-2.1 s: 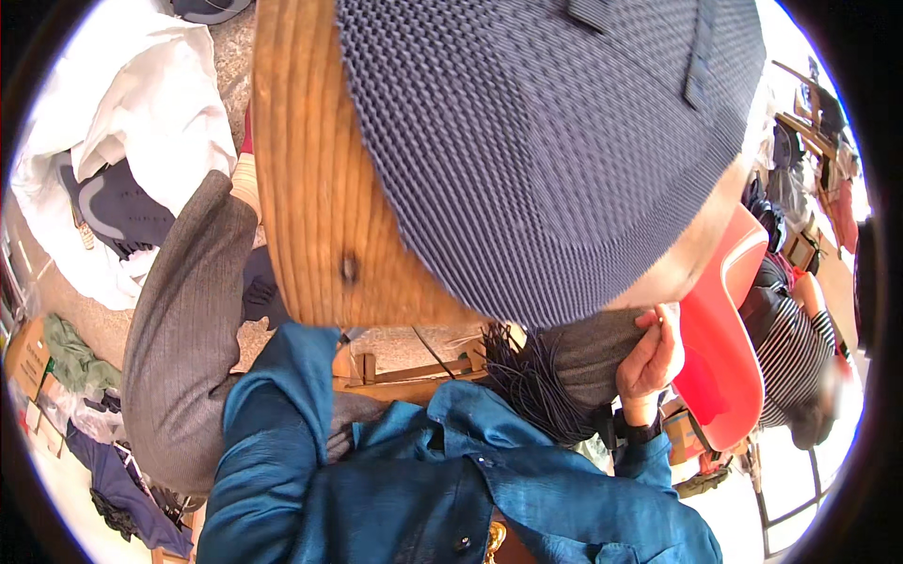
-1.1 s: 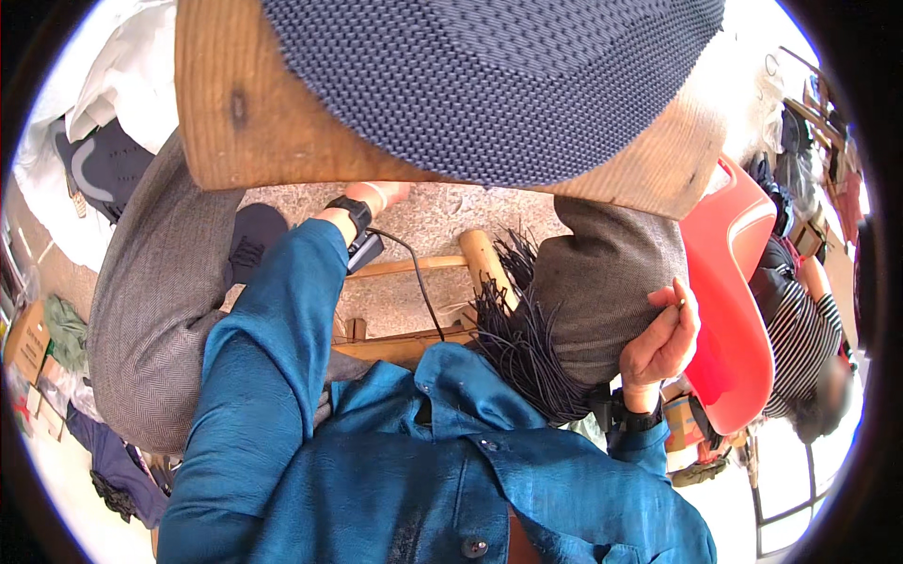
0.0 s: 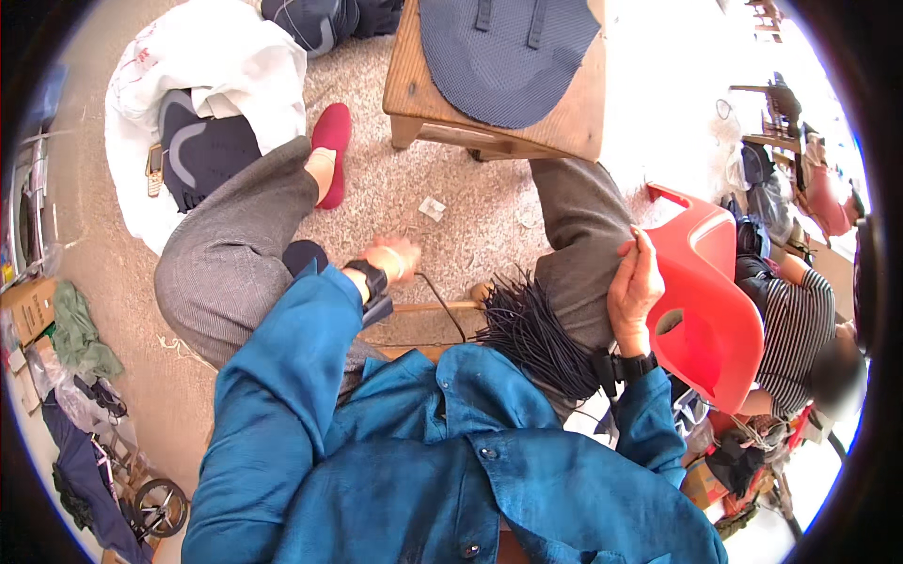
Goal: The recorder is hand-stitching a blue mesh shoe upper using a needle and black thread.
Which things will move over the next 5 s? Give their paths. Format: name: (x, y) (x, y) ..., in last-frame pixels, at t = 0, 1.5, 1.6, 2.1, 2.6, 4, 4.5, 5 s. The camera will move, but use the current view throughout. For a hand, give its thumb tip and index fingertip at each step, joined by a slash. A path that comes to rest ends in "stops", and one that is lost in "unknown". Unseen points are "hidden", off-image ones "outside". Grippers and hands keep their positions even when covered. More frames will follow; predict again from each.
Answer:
left hand: (403, 271)/(407, 263) (428, 320)/(434, 298) (428, 319)/(435, 298) (408, 340)/(412, 321) (277, 305)/(282, 280) (436, 419)/(442, 397) (439, 421)/(433, 399) (359, 315)/(344, 320)
right hand: (639, 248)/(639, 226) (671, 267)/(679, 247) (670, 268)/(678, 248) (668, 286)/(678, 270) (671, 292)/(682, 275) (662, 368)/(663, 343) (646, 381)/(646, 366) (649, 384)/(650, 369)

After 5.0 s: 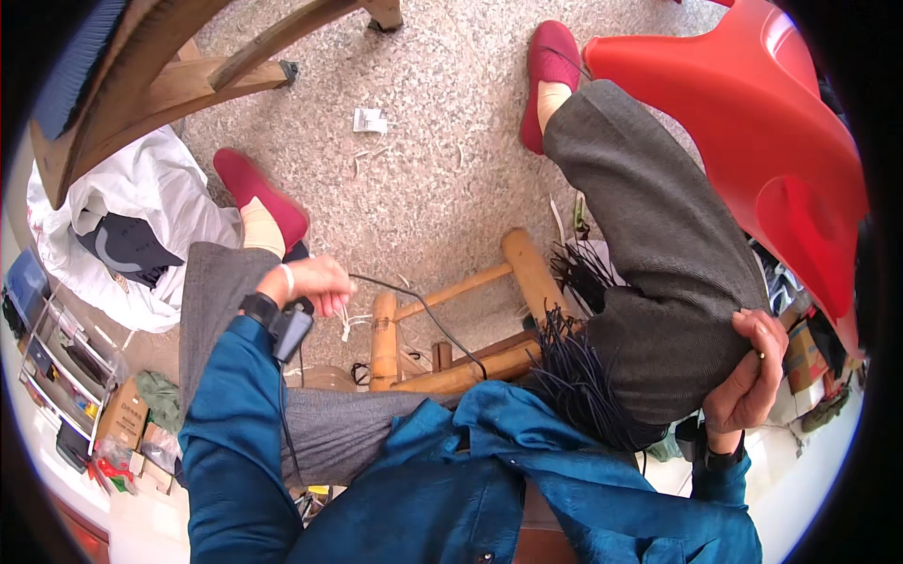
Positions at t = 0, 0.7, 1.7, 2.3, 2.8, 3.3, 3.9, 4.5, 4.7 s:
left hand: (353, 284)/(340, 297) (396, 289)/(392, 289) (430, 285)/(428, 279) (475, 251)/(475, 240) (427, 217)/(430, 190) (425, 275)/(426, 270) (477, 230)/(486, 191) (445, 214)/(451, 200) (411, 214)/(412, 199)
right hand: (758, 350)/(761, 321) (764, 354)/(767, 319) (767, 350)/(769, 318) (749, 358)/(759, 334) (749, 362)/(757, 335) (743, 361)/(754, 335) (745, 359)/(756, 330) (744, 357)/(753, 329) (751, 333)/(757, 313)

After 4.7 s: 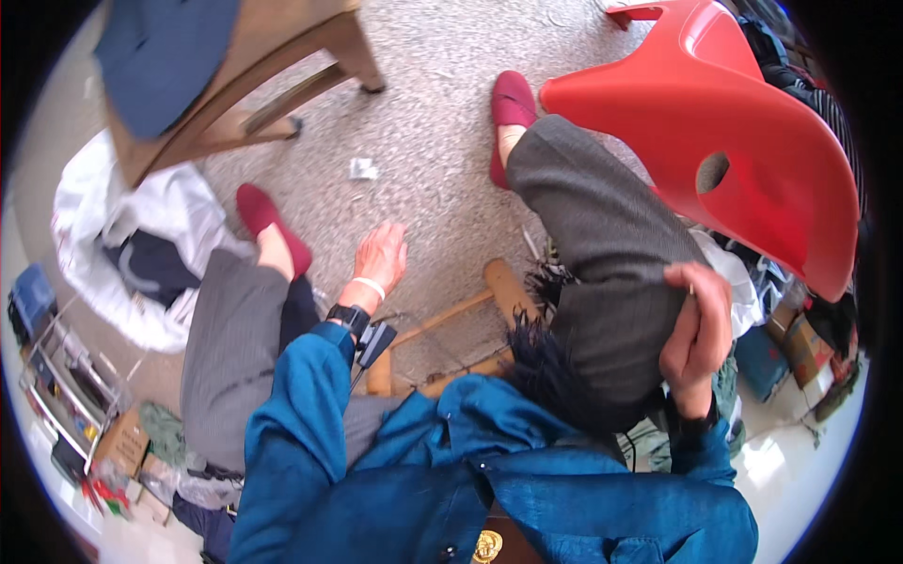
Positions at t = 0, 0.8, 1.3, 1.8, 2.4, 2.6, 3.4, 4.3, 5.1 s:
metal needle: hidden (662, 288) hidden hidden hidden hidden hidden hidden (431, 25)
left hand: (400, 249)/(400, 235) (499, 96)/(492, 82) (435, 88)/(436, 74) (437, 220)/(444, 215) (469, 377)/(469, 380) (457, 364)/(462, 370) (392, 229)/(390, 238) (115, 279)/(128, 274) (224, 127)/(234, 127)
right hand: (695, 292)/(688, 266) (668, 304)/(676, 280) (690, 323)/(696, 289) (681, 307)/(682, 279) (677, 264)/(660, 230) (685, 185)/(656, 139) (649, 20)/outside (554, 10)/outside (490, 46)/(464, 35)

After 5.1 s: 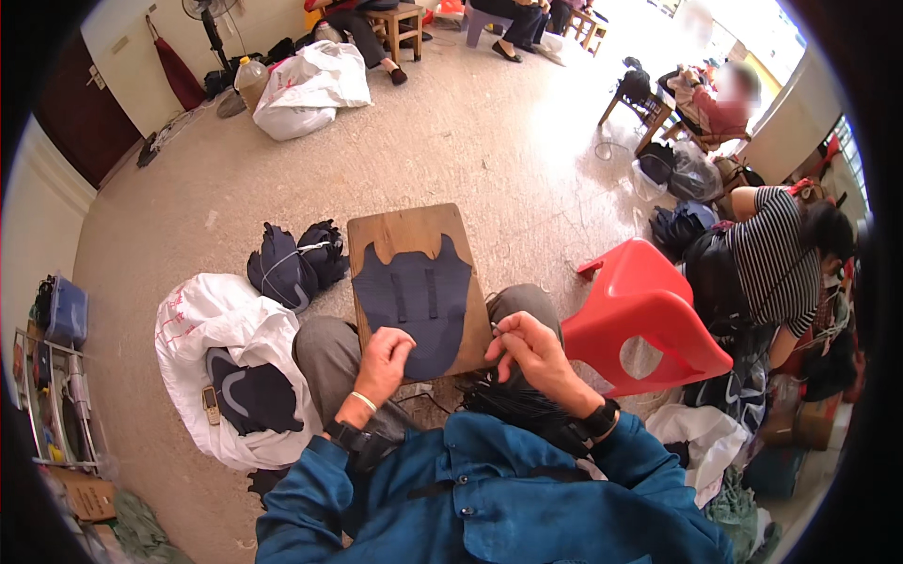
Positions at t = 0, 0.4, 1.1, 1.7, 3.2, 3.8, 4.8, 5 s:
black cord thread: (497, 364) (498, 367) (540, 367) (460, 390) (442, 386) (443, 386) (446, 409) (447, 412)
metal needle: (495, 327) (569, 276) (515, 331) (474, 370) (458, 356) (457, 358) (445, 371) (443, 375)
left hand: (406, 341)/(408, 342) (431, 343)/(438, 341) (392, 378)/(402, 383) (443, 385)/(452, 387) (429, 383)/(432, 376) (435, 386)/(438, 378) (433, 389)/(437, 386) (434, 390)/(435, 388)
right hand: (509, 333)/(503, 330) (571, 285)/(559, 284) (687, 286)/(683, 278) (481, 387)/(475, 380) (456, 380)/(458, 376) (455, 382)/(455, 378) (455, 388)/(452, 384) (455, 391)/(451, 387)

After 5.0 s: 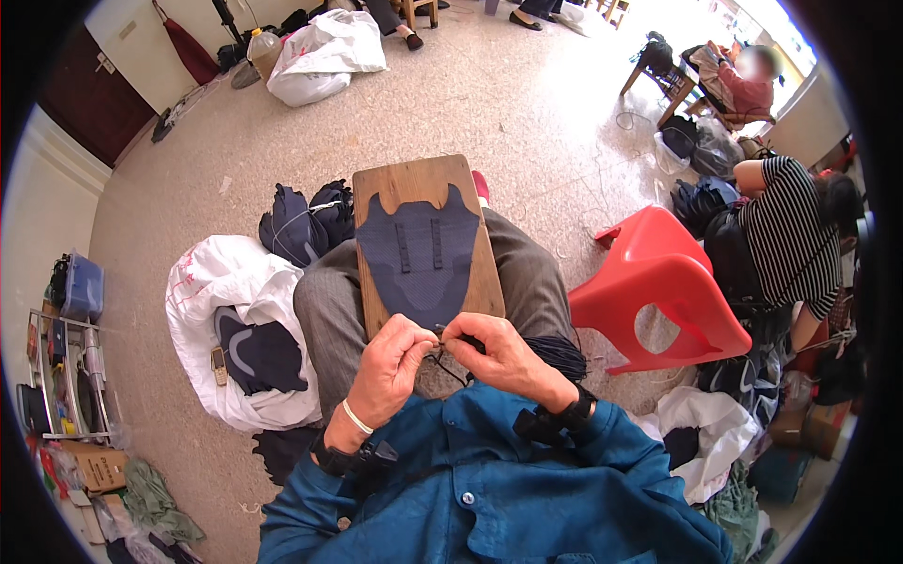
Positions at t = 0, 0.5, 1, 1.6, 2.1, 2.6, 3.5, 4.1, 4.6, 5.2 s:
black cord thread: (443, 367) (443, 368) (442, 370) (443, 369) (440, 367) (440, 366) (472, 316) (467, 307) (541, 249) (512, 209)
metal needle: (440, 327) (444, 318) (439, 322) (443, 316) (439, 312) (427, 297) (519, 203) (527, 199) (632, 56) (644, 19)
metal needle: (435, 343) (435, 346) (429, 347) (428, 345) (426, 341) (415, 321) (348, 241) (395, 268) (396, 270) (386, 268)
left hand: (429, 342)/(431, 340) (429, 344)/(431, 342) (423, 348)/(427, 342) (421, 345)/(423, 347) (422, 342)/(423, 343) (410, 319)/(410, 315) (336, 230)/(329, 225) (387, 272)/(386, 269) (388, 273)/(385, 271) (375, 271)/(374, 268)
right hand: (453, 344)/(449, 340) (450, 345)/(450, 338) (447, 349)/(447, 340) (448, 347)/(448, 340) (443, 343)/(442, 337) (429, 326)/(422, 318) (531, 204)/(519, 194) (538, 201)/(528, 201) (643, 81)/(616, 57) (666, 50)/(637, 26)

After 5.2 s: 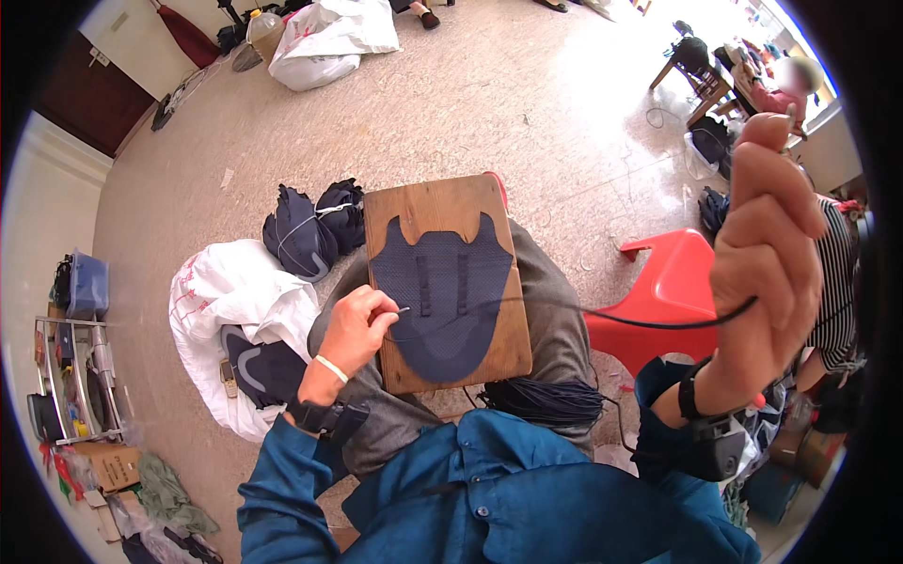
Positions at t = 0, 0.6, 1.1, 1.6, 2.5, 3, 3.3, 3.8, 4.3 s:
black cord thread: (564, 306) (478, 377) (537, 329) (537, 330) (554, 327) (551, 323) (544, 323) (539, 323) (451, 393)
metal needle: (790, 113) (466, 267) (439, 312) (437, 309) (471, 308) (464, 306) (471, 306) (462, 304) hidden
metal needle: (404, 310) (419, 307) (422, 312) (421, 310) hidden hidden hidden hidden hidden
left hand: (392, 314)/(391, 311) (408, 309)/(406, 306) (411, 312)/(410, 310) (414, 312)/(410, 310) (456, 313)/(453, 304) (455, 313)/(453, 302) (453, 309)/(452, 300) (450, 307)/(451, 302) (449, 311)/(448, 311)
right hand: (801, 163)/(785, 125) (482, 280)/(474, 279) (452, 312)/(447, 309) (451, 309)/(444, 304) (482, 307)/(485, 305) (477, 306)/(475, 304) (483, 310)/(476, 297) stops

